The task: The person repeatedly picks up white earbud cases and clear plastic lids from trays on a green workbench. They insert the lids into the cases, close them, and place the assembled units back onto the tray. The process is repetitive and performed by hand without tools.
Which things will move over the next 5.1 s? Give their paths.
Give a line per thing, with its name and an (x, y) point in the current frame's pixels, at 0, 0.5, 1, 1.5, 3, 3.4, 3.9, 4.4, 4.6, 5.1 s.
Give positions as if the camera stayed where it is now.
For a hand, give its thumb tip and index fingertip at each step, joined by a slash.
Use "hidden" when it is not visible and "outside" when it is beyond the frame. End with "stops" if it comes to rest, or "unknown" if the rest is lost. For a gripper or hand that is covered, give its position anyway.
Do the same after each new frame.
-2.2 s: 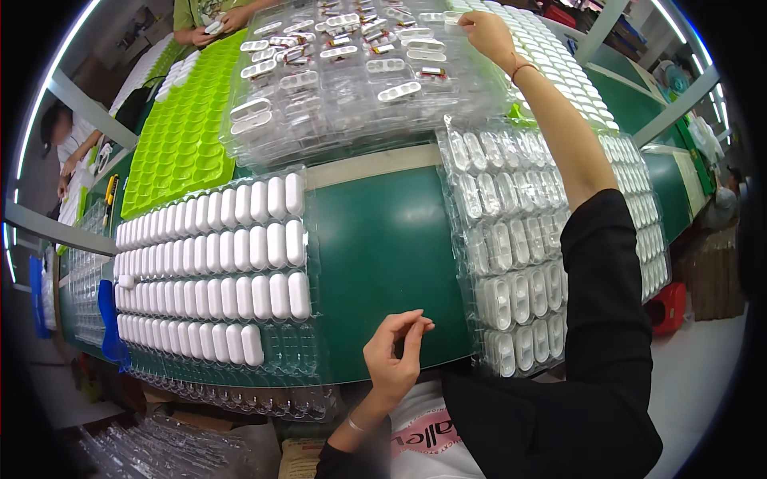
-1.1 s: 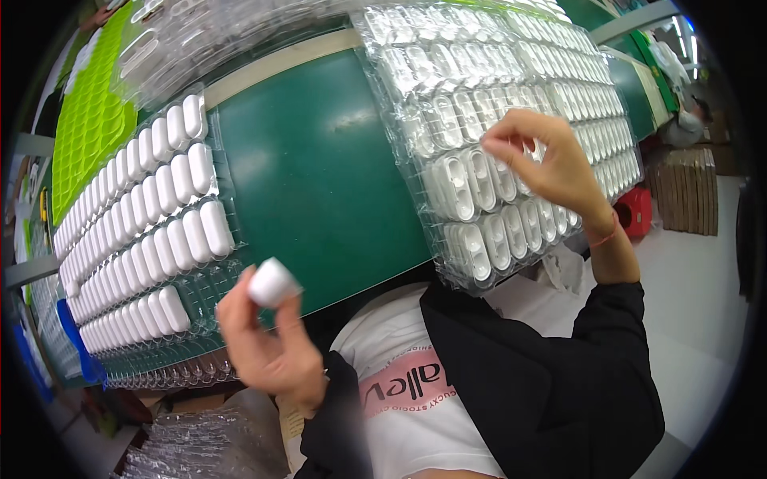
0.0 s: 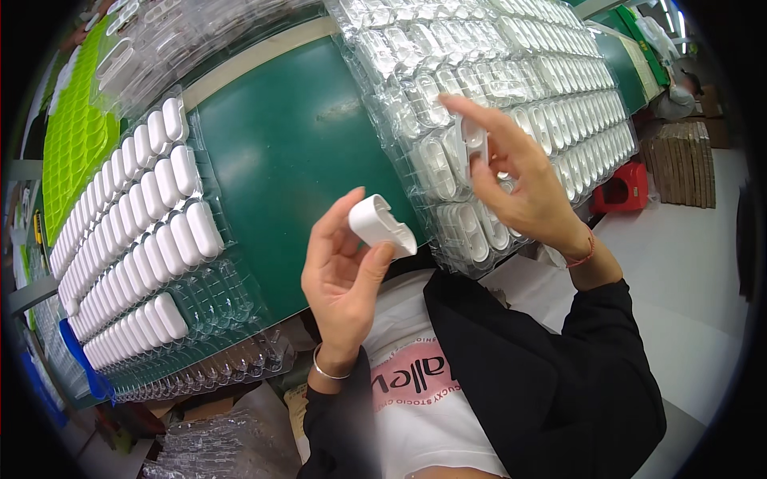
white earbud case body: (381, 226) (370, 236) (373, 234) (368, 231) (352, 194) outside outside hidden hidden hidden
white earbud case lid: (472, 144) (401, 205) (400, 202) (398, 199) (360, 157) outside outside hidden hidden hidden
white earbud case body: (170, 316) (170, 316) (170, 316) (170, 316) (170, 316) (170, 316) (170, 316) (170, 314) (181, 338) (347, 237)
left hand: (390, 245)/(352, 193) (387, 258)/(339, 208) (388, 252)/(345, 205) (382, 250)/(341, 198) (364, 210)/(329, 185) (357, 228)/(351, 217) (368, 222)/(365, 213) (173, 314)/(153, 310) (190, 329)/(163, 332) (354, 255)/(320, 214)
right hand: (478, 164)/(448, 109) (415, 222)/(368, 152) (412, 223)/(368, 158) (415, 226)/(371, 160) (397, 203)/(379, 183) outside outside (423, 58)/(409, 46) (461, 128)/(466, 120) (474, 151)/(481, 142)

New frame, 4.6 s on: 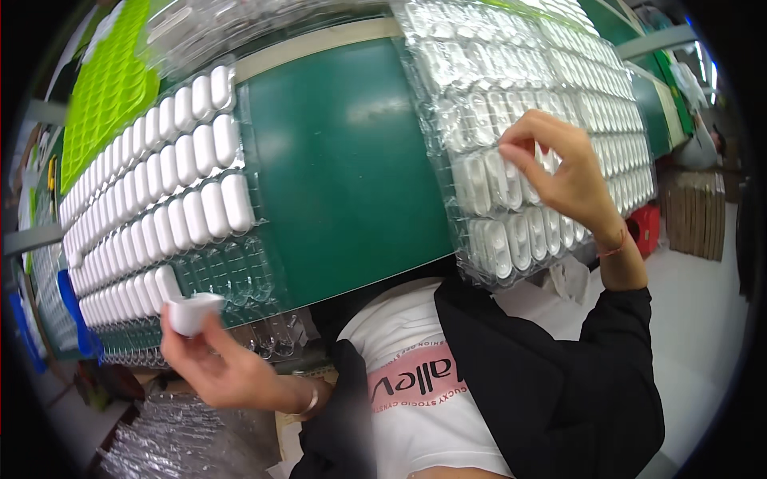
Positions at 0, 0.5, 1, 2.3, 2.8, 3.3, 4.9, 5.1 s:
white earbud case body: (194, 313) (386, 238) (394, 239) (404, 236) (403, 231) (404, 234) (396, 248) (389, 240)
white earbud case lid: (506, 177) (513, 166) (433, 207) stops
left hand: (207, 304)/(176, 303) (392, 256)/(364, 211) (404, 260)/(376, 211) (414, 255)/(387, 206) (411, 249)/(386, 202) (399, 248)/(386, 206) (396, 266)/(381, 216) (385, 255)/(372, 211)
right hand: (506, 154)/(511, 147) (513, 177)/(521, 169) (445, 237)/(433, 199) (444, 230)/(430, 197) (443, 229)/(431, 194) (445, 215)/(431, 197) (445, 228)/(430, 193) (448, 222)/(432, 191)

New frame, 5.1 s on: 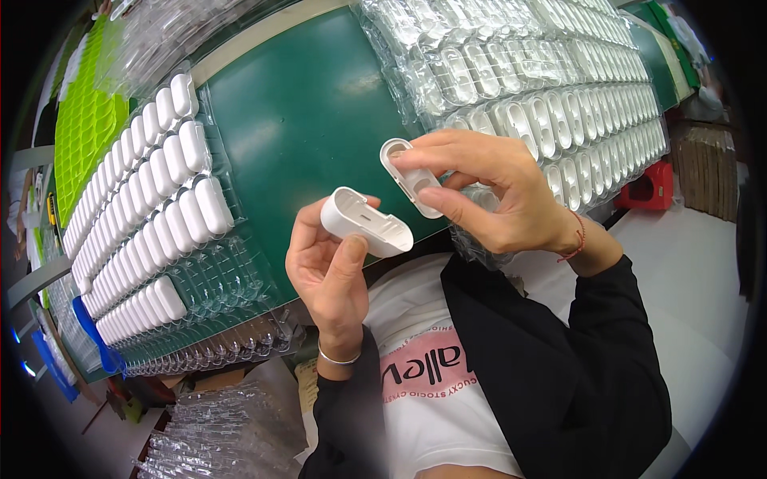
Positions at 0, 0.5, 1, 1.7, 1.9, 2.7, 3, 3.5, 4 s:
white earbud case body: (364, 223) (390, 213) (398, 224) (339, 178) (343, 145) outside hidden hidden hidden
white earbud case lid: (411, 176) (406, 177) (406, 185) (330, 138) (345, 102) outside hidden hidden hidden
white earbud case body: (170, 298) (170, 298) (170, 298) (170, 298) (170, 298) (170, 298) (170, 298) (158, 309) (366, 177)
left hand: (356, 241)/(343, 193) (386, 226)/(367, 187) (401, 240)/(372, 205) (347, 192)/(326, 169) (360, 160)/(339, 136) (370, 198)/(368, 187) (201, 299)/(188, 299) (175, 307)/(155, 307) (370, 187)/(355, 164)
right hand: (427, 195)/(400, 163) (422, 193)/(401, 173) (424, 202)/(406, 188) (395, 173)/(361, 148) (392, 159)/(379, 139) outside outside (485, 25)/(473, 16) (538, 113)/(541, 106)

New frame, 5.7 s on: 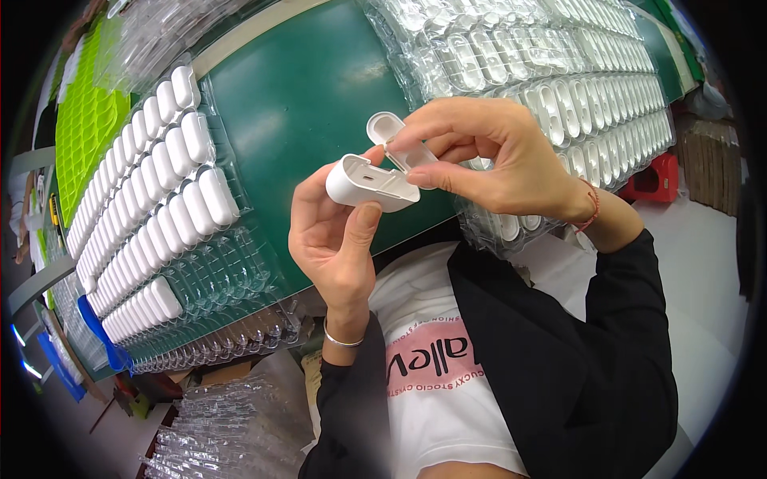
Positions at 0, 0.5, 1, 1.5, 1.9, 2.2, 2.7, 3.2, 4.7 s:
white earbud case body: (372, 184) (369, 184) (384, 180) (388, 174) (387, 196) (370, 156) (368, 157) (373, 127) hidden
white earbud case lid: (403, 143) (400, 146) (399, 142) (398, 136) (393, 154) (374, 113) (374, 110) (375, 87) hidden
left hand: (374, 204)/(340, 160) (353, 202)/(340, 159) (373, 193)/(359, 156) (387, 189)/(367, 154) (377, 212)/(358, 161) (367, 173)/(343, 142) (357, 182)/(343, 136) (365, 148)/(350, 117) (177, 292)/(157, 292)
right hand: (419, 174)/(397, 149) (416, 160)/(398, 143) (414, 156)/(403, 146) (426, 159)/(406, 151) (424, 168)/(398, 158) (419, 192)/(395, 161) (399, 138)/(366, 90) (415, 146)/(396, 125) outside

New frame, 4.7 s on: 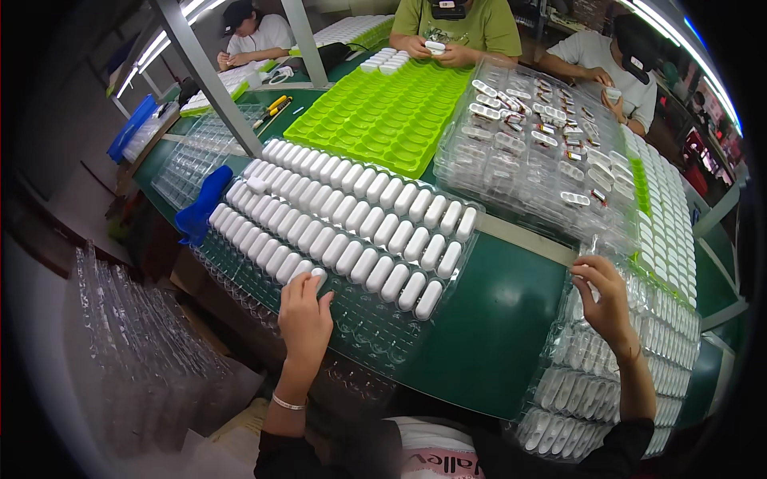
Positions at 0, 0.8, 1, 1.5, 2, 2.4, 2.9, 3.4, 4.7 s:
white earbud case body: (315, 280) (504, 371) (509, 389) (503, 365) (487, 341) (483, 348) (491, 353) (492, 355) (510, 368)
white earbud case lid: hidden hidden hidden hidden hidden hidden (601, 402) (610, 381) (538, 358)
left hand: (331, 293)/(323, 277) (496, 385)/(502, 355) (499, 400)/(510, 371) (505, 375)/(508, 350) (488, 347)/(488, 326) (485, 354)/(485, 331) (494, 359)/(493, 335) (493, 361)/(493, 336) (509, 380)/(508, 342)
right hand: (581, 279)/(580, 271) outside unknown

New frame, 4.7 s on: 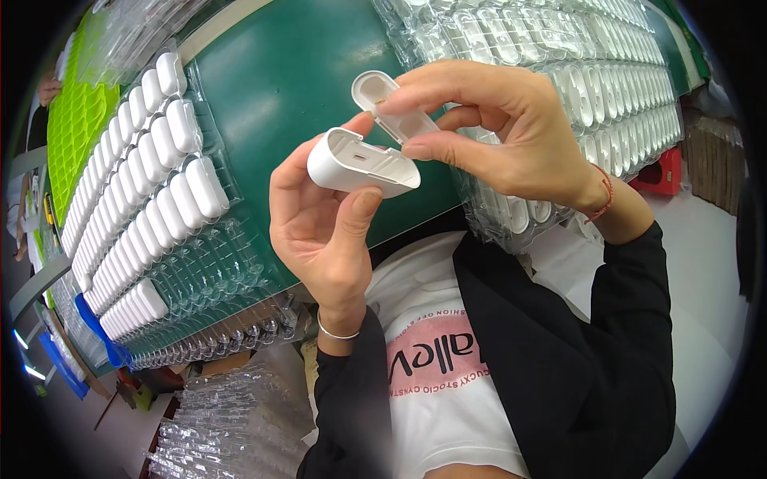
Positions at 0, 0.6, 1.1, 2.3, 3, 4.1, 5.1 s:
white earbud case body: (362, 165) (370, 164) (376, 157) (385, 71) outside hidden hidden
white earbud case lid: (395, 109) (398, 109) (396, 117) (377, 24) hidden hidden hidden
white earbud case body: (152, 299) (152, 299) (152, 299) (152, 299) (152, 299) (140, 309) (334, 162)
left hand: (375, 189)/(318, 133) (381, 188)/(329, 134) (371, 180)/(338, 126) (363, 155)/(336, 118) (319, 252)/(314, 242) (155, 309)/(135, 315) (350, 168)/(324, 142)
right hand: (425, 148)/(390, 106) (422, 142)/(394, 113) (423, 131)/(394, 116) (434, 69)/(408, 44) outside (479, 44)/(466, 38) (592, 97)/(596, 91)

